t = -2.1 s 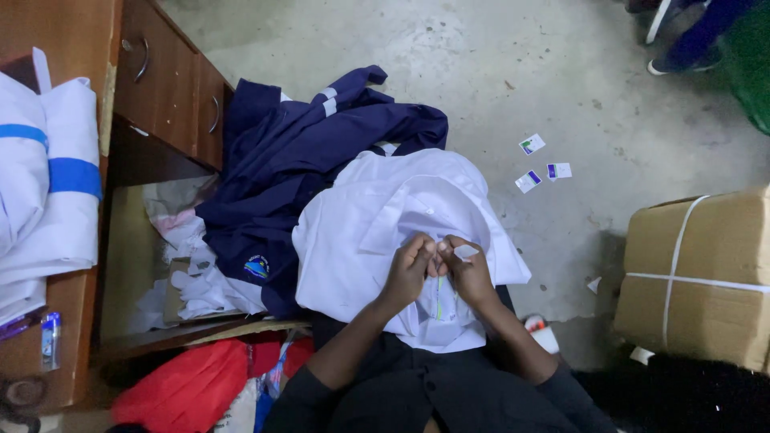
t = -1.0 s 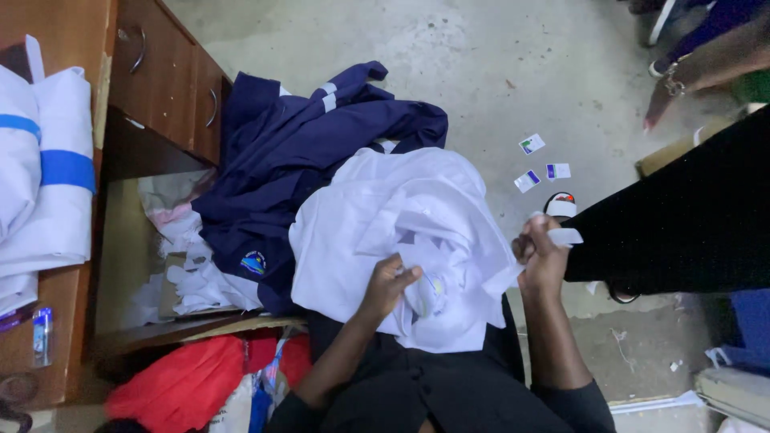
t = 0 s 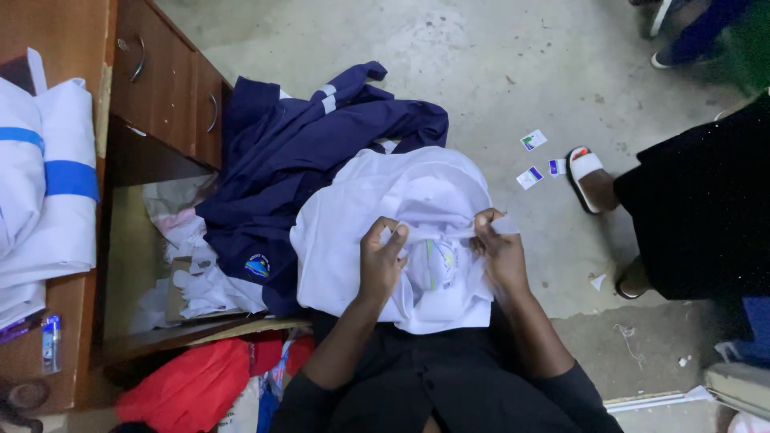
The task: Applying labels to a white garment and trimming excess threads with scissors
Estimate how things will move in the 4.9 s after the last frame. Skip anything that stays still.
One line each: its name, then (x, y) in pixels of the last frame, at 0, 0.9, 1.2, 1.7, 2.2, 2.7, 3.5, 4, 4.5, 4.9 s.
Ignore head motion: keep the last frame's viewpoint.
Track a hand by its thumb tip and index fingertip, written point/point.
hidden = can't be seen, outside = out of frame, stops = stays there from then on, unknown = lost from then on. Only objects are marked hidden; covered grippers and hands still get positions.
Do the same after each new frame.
white garment: (397, 235) (400, 238) (396, 251) (394, 247) (386, 242) (395, 236) (401, 244) (402, 244) (408, 231) (414, 234)
large black-handled scissors: (19, 399) (19, 399) (19, 399) (19, 399) (19, 399) (19, 399) (6, 380) outside (220, 350) (386, 318)
white backing scraps: (502, 226) (464, 265) (465, 270) (470, 265) (467, 276) (475, 269) (478, 259) (483, 272) (474, 276) (501, 279)
left hand: (409, 230)/(408, 238) (414, 241)/(414, 236) (260, 233)/(271, 231) (323, 249)/(327, 245) (412, 252)/(421, 244) (420, 291)/(433, 281) (31, 377)/(22, 402) (36, 409)/(11, 429) unknown
right hand: (472, 222)/(472, 235) (435, 260)/(435, 254) (445, 266)/(430, 258) (455, 263)/(447, 246) (442, 269)/(430, 294) (442, 268)/(440, 266) (442, 264)/(445, 258) (449, 270)/(482, 283) (442, 266)/(450, 273) (470, 274)/(483, 284)

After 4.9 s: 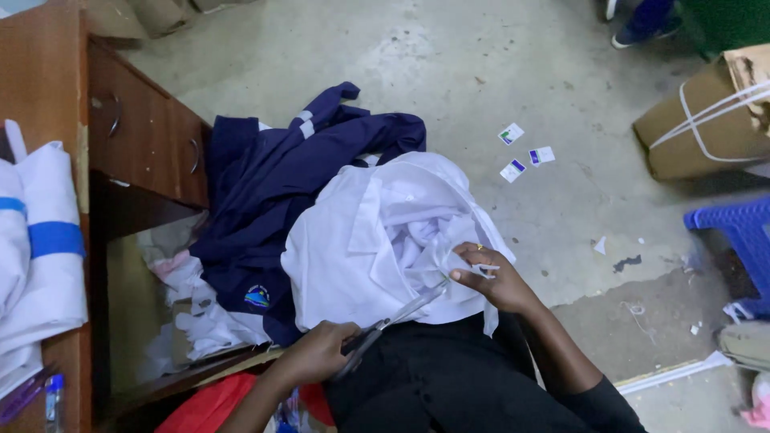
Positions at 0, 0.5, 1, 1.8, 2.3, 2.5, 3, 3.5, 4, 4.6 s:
large black-handled scissors: (379, 327) (378, 332) (395, 310) (428, 210) (493, 276) (421, 297) (366, 316) (405, 300) (398, 298) (382, 296)
white backing scraps: (481, 272) (483, 271) (478, 285) (477, 267) (479, 310) (492, 290) (494, 295) (484, 306) (477, 308) hidden
left hand: (360, 352)/(362, 347) (351, 368)/(346, 365) (374, 342)/(366, 343) (426, 258)/(412, 226) (459, 294)/(459, 272) (397, 321)/(389, 301) (339, 334)/(335, 339) (370, 323)/(366, 316) (366, 319)/(360, 326) (384, 332)/(373, 328)
right hand: (450, 272)/(465, 280) (452, 279)/(451, 277) (444, 287)/(458, 291) (453, 271)/(445, 278) (462, 279)/(452, 277) (462, 284)/(460, 284) (460, 295)/(461, 303) (458, 307)/(468, 315) (460, 311)/(479, 313) (474, 259)/(452, 265)

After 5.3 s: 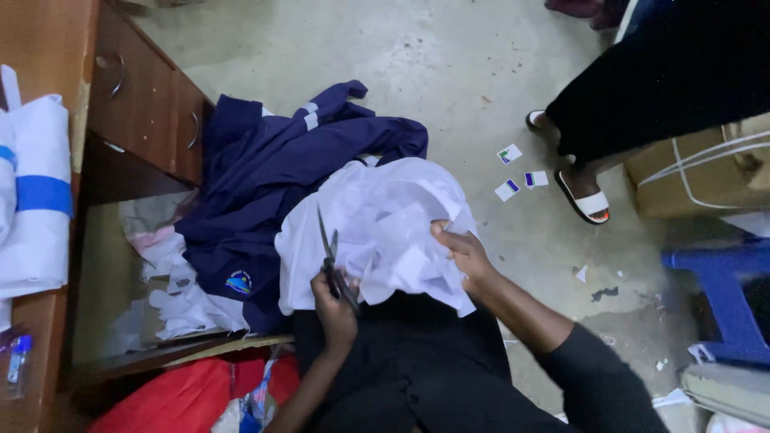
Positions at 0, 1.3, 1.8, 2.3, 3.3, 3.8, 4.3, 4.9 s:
white garment: (379, 235) (371, 224) (371, 222) (368, 230) (371, 237) (372, 235) (370, 235) (363, 233)
large black-handled scissors: (331, 261) (370, 317) (373, 290) (366, 270) (347, 308) (340, 304) (337, 303) (305, 290)
white backing scraps: hidden (371, 196) (378, 191) (374, 227) (372, 257) (383, 272) (382, 274) (348, 321)
left hand: (355, 280)/(331, 269) (378, 347)/(380, 347) (392, 325)/(387, 326) (396, 301)/(397, 299) (364, 343)/(364, 349) (353, 339)/(366, 345) (351, 334)/(358, 347) (338, 323)/(322, 302)
right hand: (429, 234)/(433, 243) (346, 197)/(367, 208) (353, 195)/(368, 207) (347, 223)/(370, 236) (343, 255)/(364, 265) (352, 277)/(365, 280) (357, 279)/(369, 281) (343, 308)/(348, 301)

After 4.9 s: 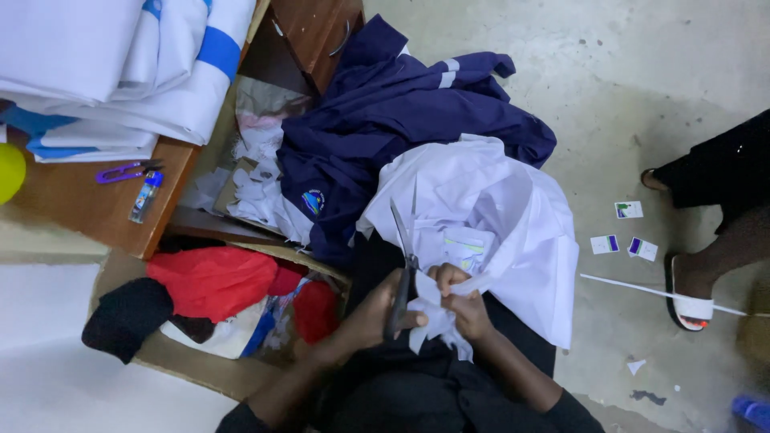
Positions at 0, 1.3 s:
large black-handled scissors: (409, 265) (219, 217)
white backing scraps: (438, 315) (228, 168)
left hand: (430, 313)/(419, 283) (252, 237)/(216, 231)
right hand: (438, 300)/(446, 296) (372, 324)/(357, 313)

